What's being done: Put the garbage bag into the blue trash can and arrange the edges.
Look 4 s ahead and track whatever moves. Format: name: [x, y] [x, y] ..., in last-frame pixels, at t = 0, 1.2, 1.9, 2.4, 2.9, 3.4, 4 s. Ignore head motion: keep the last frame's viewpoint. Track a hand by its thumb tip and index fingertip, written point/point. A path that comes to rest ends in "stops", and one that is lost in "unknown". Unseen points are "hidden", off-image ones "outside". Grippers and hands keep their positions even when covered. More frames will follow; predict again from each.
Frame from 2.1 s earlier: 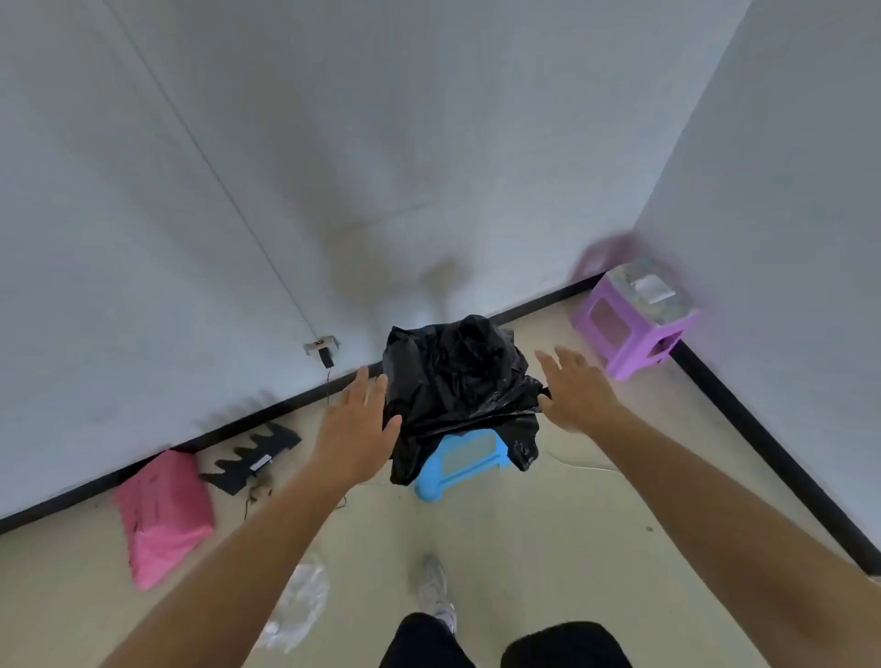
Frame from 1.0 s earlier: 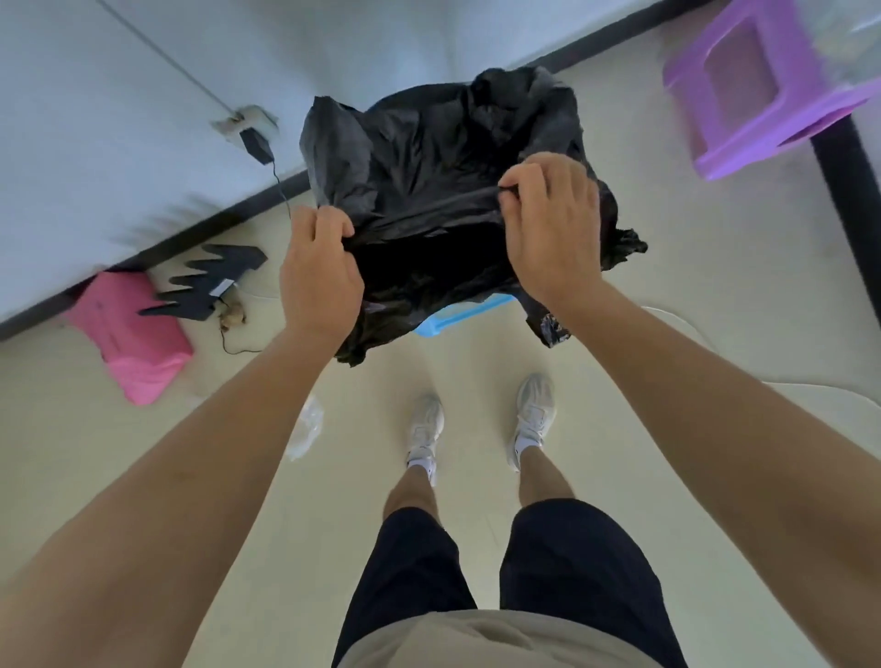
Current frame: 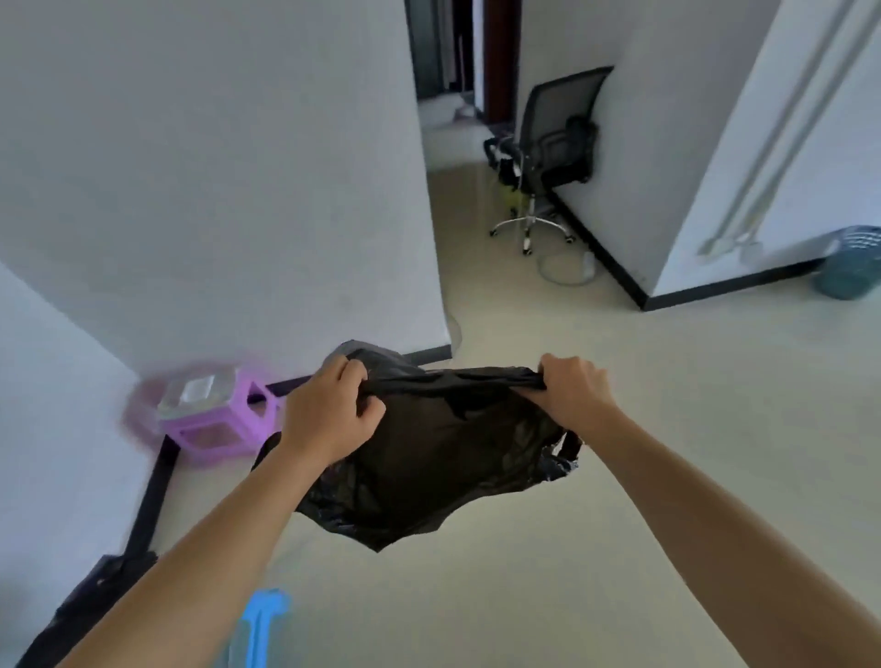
black garbage bag: [434, 443] outside outside outside outside outside [873, 249]
left hand: [370, 396]/[359, 389] outside outside outside outside outside [853, 249]/[854, 245]
right hand: [510, 382]/[546, 377] outside outside outside outside outside outside

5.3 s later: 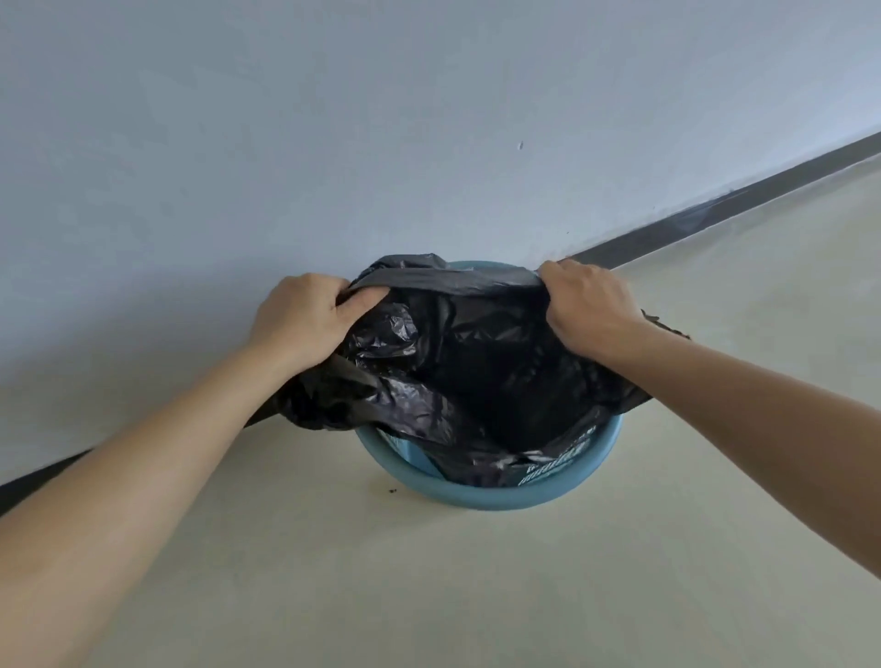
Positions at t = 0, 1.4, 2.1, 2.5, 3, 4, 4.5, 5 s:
black garbage bag: [461, 365] [494, 329] [488, 323] [500, 313] [504, 320] [503, 309] [481, 340] [490, 321]
left hand: [383, 283]/[342, 317] [396, 295]/[378, 297] [494, 424]/[444, 404] [461, 390]/[464, 392] [446, 433]/[476, 427] [538, 367]/[489, 399] [427, 342]/[412, 357] [440, 343]/[443, 323]
right hand: [562, 293]/[556, 291] [563, 254]/[571, 287] [601, 277]/[596, 292] [544, 377]/[542, 364] [608, 399]/[598, 398] [596, 328]/[593, 332] [479, 339]/[468, 297] [569, 305]/[556, 311]

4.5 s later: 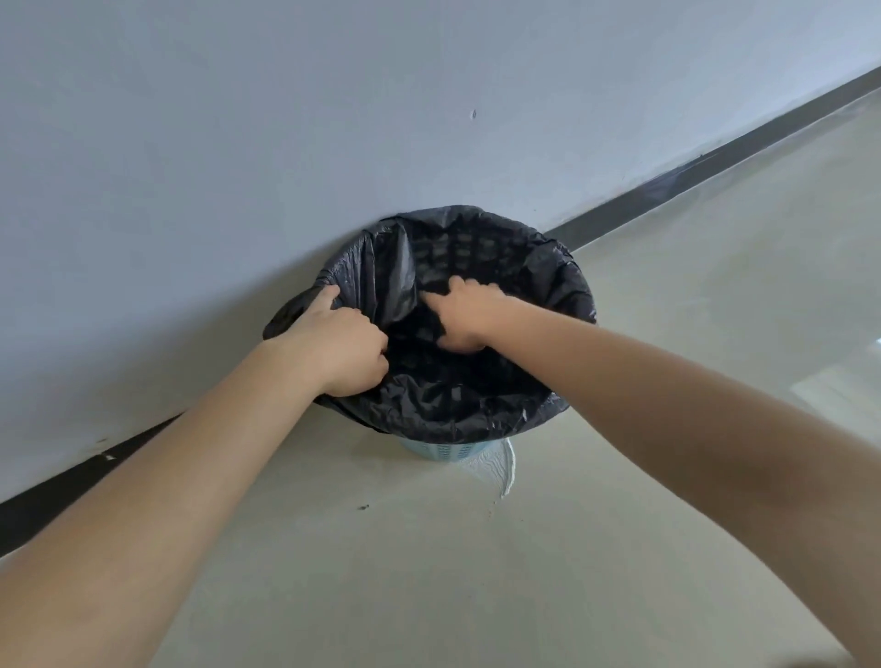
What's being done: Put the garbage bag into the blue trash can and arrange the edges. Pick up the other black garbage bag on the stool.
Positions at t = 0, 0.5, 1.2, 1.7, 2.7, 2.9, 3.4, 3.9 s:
black garbage bag: [440, 344] [448, 322] [451, 325] [443, 308] hidden hidden hidden hidden
left hand: [383, 348]/[369, 364] [400, 345]/[404, 322] [343, 337]/[338, 289] [352, 307]/[326, 265] unknown
right hand: [445, 337]/[429, 291] [537, 293]/[525, 300] [561, 302]/[528, 267] [534, 260]/[554, 225] unknown

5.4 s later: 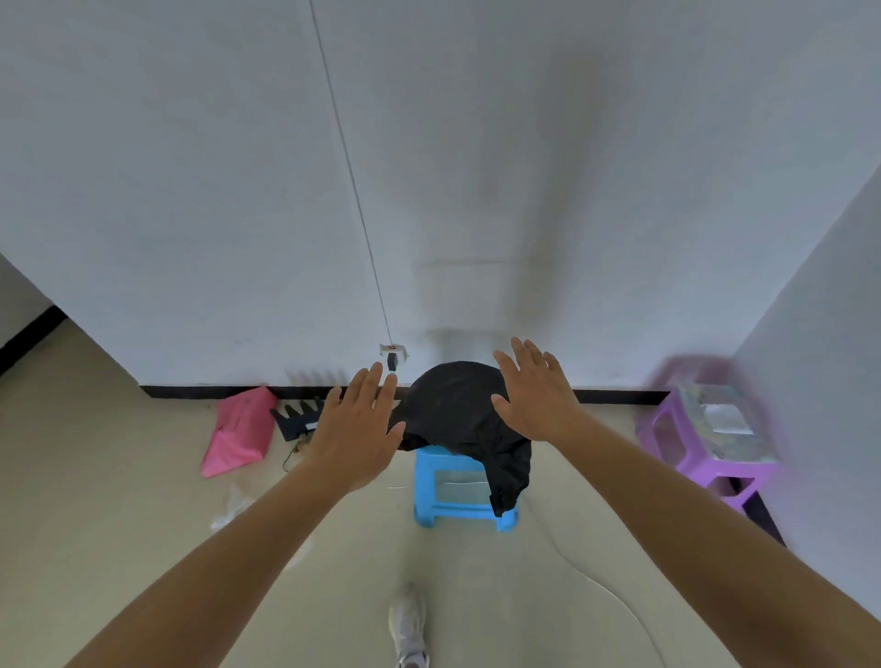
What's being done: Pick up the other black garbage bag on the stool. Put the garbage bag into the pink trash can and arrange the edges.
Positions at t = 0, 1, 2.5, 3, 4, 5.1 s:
black garbage bag: [461, 413] [469, 411] outside hidden hidden hidden
left hand: [404, 416]/[391, 370] [424, 447]/[426, 433] unknown
right hand: [493, 389]/[501, 346] [488, 467]/[496, 437] unknown

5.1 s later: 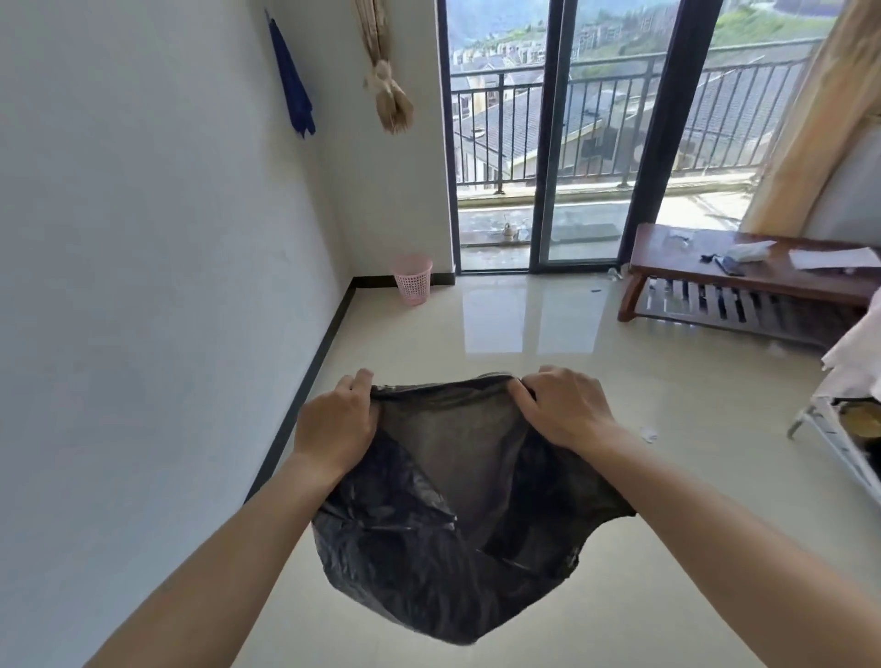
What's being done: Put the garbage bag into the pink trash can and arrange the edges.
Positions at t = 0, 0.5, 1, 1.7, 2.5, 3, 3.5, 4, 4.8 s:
black garbage bag: [457, 503] [395, 310] [404, 240] [386, 202] [408, 227] [408, 262] [417, 276] [421, 270] [422, 259]
left hand: [374, 398]/[367, 379] [349, 264]/[343, 266] [377, 201]/[374, 202] [365, 187]/[359, 189] [386, 225]/[384, 219] [395, 258]/[394, 257] [409, 277]/[411, 278] [414, 268]/[418, 269] [411, 260]/[411, 259]
right hand: [511, 379]/[533, 407] [424, 238]/[441, 257] [422, 204]/[438, 201] [399, 181]/[406, 179] [431, 214]/[432, 217] [418, 253]/[421, 254] [426, 269]/[427, 267] [432, 260]/[436, 262] [433, 251]/[431, 254]

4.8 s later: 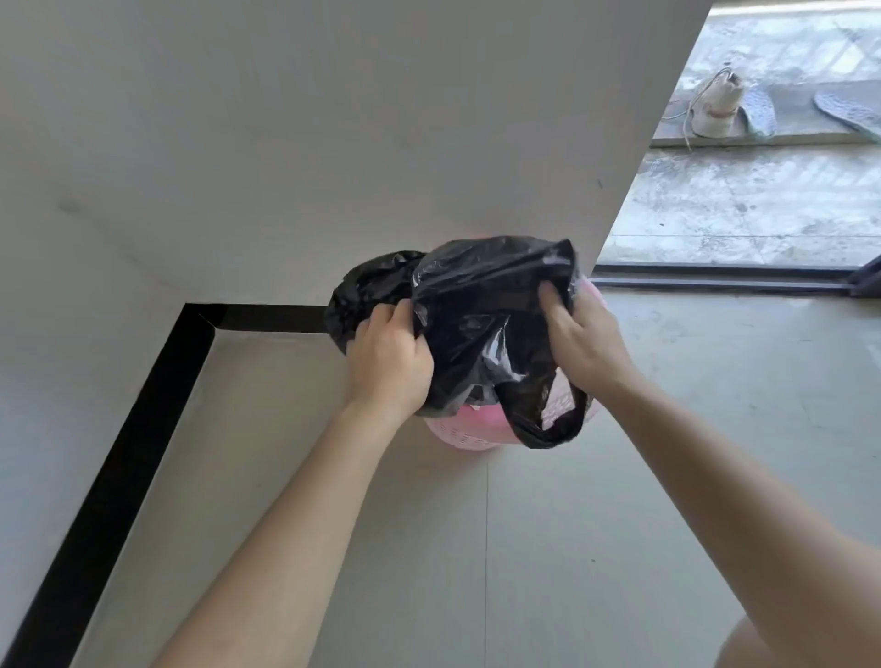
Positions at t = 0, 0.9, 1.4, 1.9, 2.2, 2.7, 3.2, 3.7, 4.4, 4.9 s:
black garbage bag: [479, 328] [477, 433] [446, 396] [435, 381] [436, 393] [430, 346] [442, 340] [446, 342] [427, 354] [424, 372]
left hand: [410, 334]/[410, 315] [417, 445]/[411, 460] [346, 331]/[351, 346] [362, 298]/[362, 316] [349, 347]/[358, 344] [330, 365]/[344, 352] [354, 399]/[348, 405] [362, 433]/[372, 431] [308, 335]/[291, 321] [341, 428]/[325, 350]
right hand: [549, 282]/[535, 300] [512, 382]/[528, 381] [542, 309]/[534, 296] [497, 298]/[504, 324] [494, 331]/[493, 345] [541, 308]/[531, 316] [532, 379]/[530, 390] [542, 399]/[520, 402] [573, 371]/[583, 357] [525, 383]/[523, 365]

